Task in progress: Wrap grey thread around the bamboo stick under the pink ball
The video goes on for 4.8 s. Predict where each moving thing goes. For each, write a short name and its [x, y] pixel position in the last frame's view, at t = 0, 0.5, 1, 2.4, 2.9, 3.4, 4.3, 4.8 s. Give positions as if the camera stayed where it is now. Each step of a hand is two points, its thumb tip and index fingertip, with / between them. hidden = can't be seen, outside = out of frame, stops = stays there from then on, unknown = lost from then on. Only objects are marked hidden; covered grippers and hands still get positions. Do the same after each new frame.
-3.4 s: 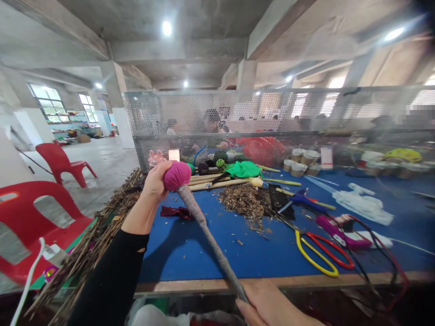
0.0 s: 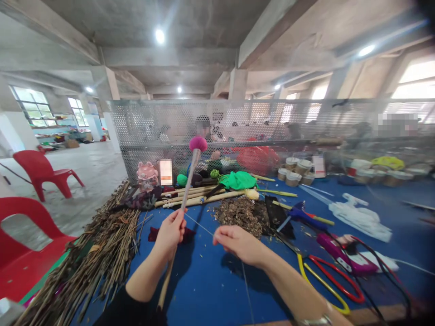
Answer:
bamboo stick with pink ball: [183, 208] [168, 205] [193, 202] [213, 202] [213, 205] [211, 209] [217, 205] [212, 209]
grey thread: [216, 237] [206, 261] [194, 290] [196, 266] [203, 283] [200, 276] [205, 269] [211, 267]
left hand: [187, 209]/[188, 212] [173, 203]/[175, 205] [191, 211]/[194, 216] [210, 214]/[209, 223] [212, 219]/[213, 227] [210, 221]/[211, 228] [213, 222]/[212, 221] [212, 228]/[204, 229]

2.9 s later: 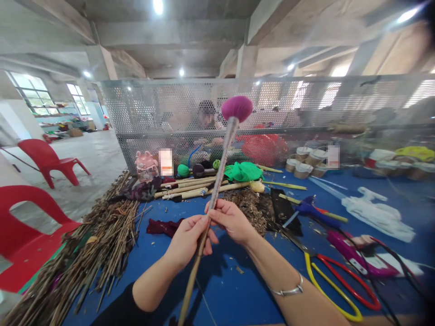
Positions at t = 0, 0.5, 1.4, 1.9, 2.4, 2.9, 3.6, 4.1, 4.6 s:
bamboo stick with pink ball: [213, 201] [211, 205] [218, 200] [212, 204] [207, 213] [202, 222] [205, 223] [205, 220] [204, 218]
grey thread: [200, 288] [196, 279] [202, 271] [210, 268] [208, 276] [207, 290] [214, 287] [216, 287] [216, 283]
left hand: [211, 218]/[213, 225] [210, 219]/[211, 226] [213, 220]/[212, 218] [212, 226]/[203, 225] [212, 231]/[204, 231] [209, 237]/[201, 233] [210, 236]/[208, 234] [211, 238]/[204, 235] [213, 241]/[203, 238]
right hand: [207, 212]/[206, 212] [206, 211]/[205, 211] [210, 204]/[212, 205] [204, 211]/[207, 211] [201, 215]/[206, 216] [199, 218]/[204, 215] [204, 217]/[206, 213] [200, 221]/[204, 216] [200, 223]/[203, 216]

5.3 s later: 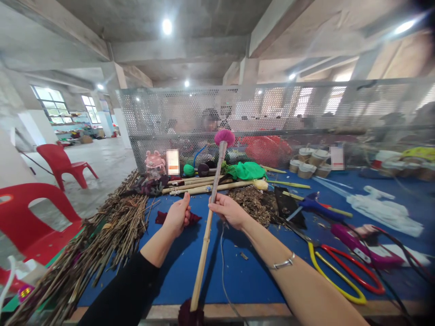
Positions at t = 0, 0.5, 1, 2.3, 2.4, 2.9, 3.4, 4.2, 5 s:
left hand: [189, 192]/[188, 207] [180, 190]/[185, 214] [216, 219]/[211, 226] [216, 216]/[206, 217] [214, 211]/[206, 216] [214, 215]/[206, 216] [214, 216]/[206, 216] [213, 208]/[213, 215] [216, 215]/[210, 216]

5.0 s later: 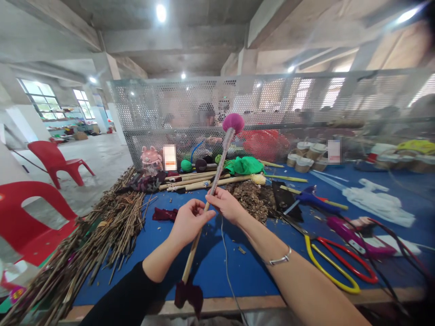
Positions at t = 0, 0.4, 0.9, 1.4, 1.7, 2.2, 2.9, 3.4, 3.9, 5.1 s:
bamboo stick with pink ball: [209, 199] [211, 196] [211, 196] [211, 193] [213, 193] [215, 188] [214, 190] [213, 192] [214, 191] [209, 183]
grey thread: [226, 258] [226, 258] [225, 258] [228, 258] [228, 259] [228, 259] [226, 260] [228, 261] [226, 257] [237, 234]
left hand: [214, 210]/[207, 211] [210, 205]/[210, 210] [210, 203]/[211, 211] [209, 206]/[208, 209] [207, 205]/[205, 206] [203, 202]/[204, 201] [202, 203]/[203, 208] [200, 206]/[200, 205] [201, 204]/[201, 202] [195, 204]/[199, 194]
right hand: [205, 197]/[209, 196] [208, 196]/[210, 196] [209, 195]/[210, 195] [208, 196]/[209, 195] [206, 196]/[210, 196] [205, 193]/[207, 194] [204, 197]/[205, 195] [204, 198]/[206, 197] [205, 198]/[205, 198] [298, 275]/[290, 236]

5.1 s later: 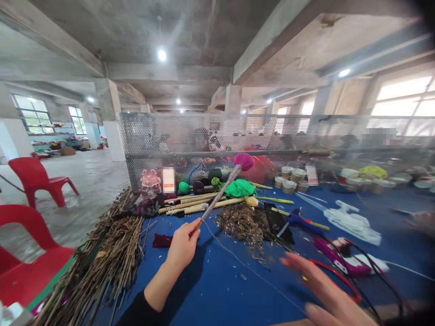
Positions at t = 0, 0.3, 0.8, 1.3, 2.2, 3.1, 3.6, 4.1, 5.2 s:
bamboo stick with pink ball: [209, 208] [208, 209] [205, 215] [214, 218] [216, 220] [214, 217] [215, 220] [207, 215] [219, 220]
grey thread: [238, 260] [227, 255] [221, 257] [237, 265] [240, 266] [234, 266] [230, 273] [216, 259] [235, 285]
left hand: [198, 229]/[201, 219] [196, 231]/[201, 221] [198, 230]/[198, 221] [207, 228]/[210, 236] [210, 234]/[206, 230] [207, 234]/[204, 228] [208, 230]/[210, 228] [201, 226]/[203, 219] [209, 238]/[207, 237]
right hand: [294, 298]/[285, 259] [206, 232]/[201, 218] [203, 228]/[205, 235] [211, 225]/[206, 223] [211, 220]/[212, 224] [207, 219]/[207, 222] [208, 224]/[205, 224] [216, 284]/[220, 255] [213, 220]/[216, 223]

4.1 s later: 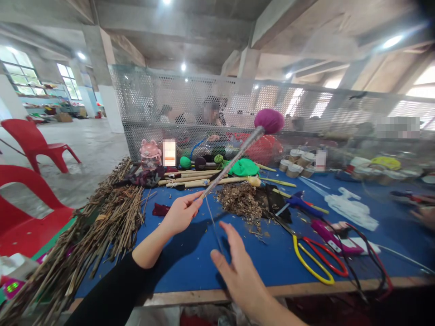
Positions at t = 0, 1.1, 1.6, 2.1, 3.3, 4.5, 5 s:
bamboo stick with pink ball: [209, 189] [222, 196] stops
grey thread: [216, 231] [233, 255] [235, 256] [238, 260] [238, 253] [238, 255] [241, 255]
left hand: [204, 200]/[205, 193] [210, 211]/[207, 210] [213, 212]/[210, 210] [207, 209]/[208, 206] [209, 205]/[209, 206] [207, 208]/[207, 206] [206, 204]/[204, 198]
right hand: [215, 253]/[220, 227] [216, 194]/[218, 197] [219, 196]/[218, 198] [216, 198]/[216, 200] stops

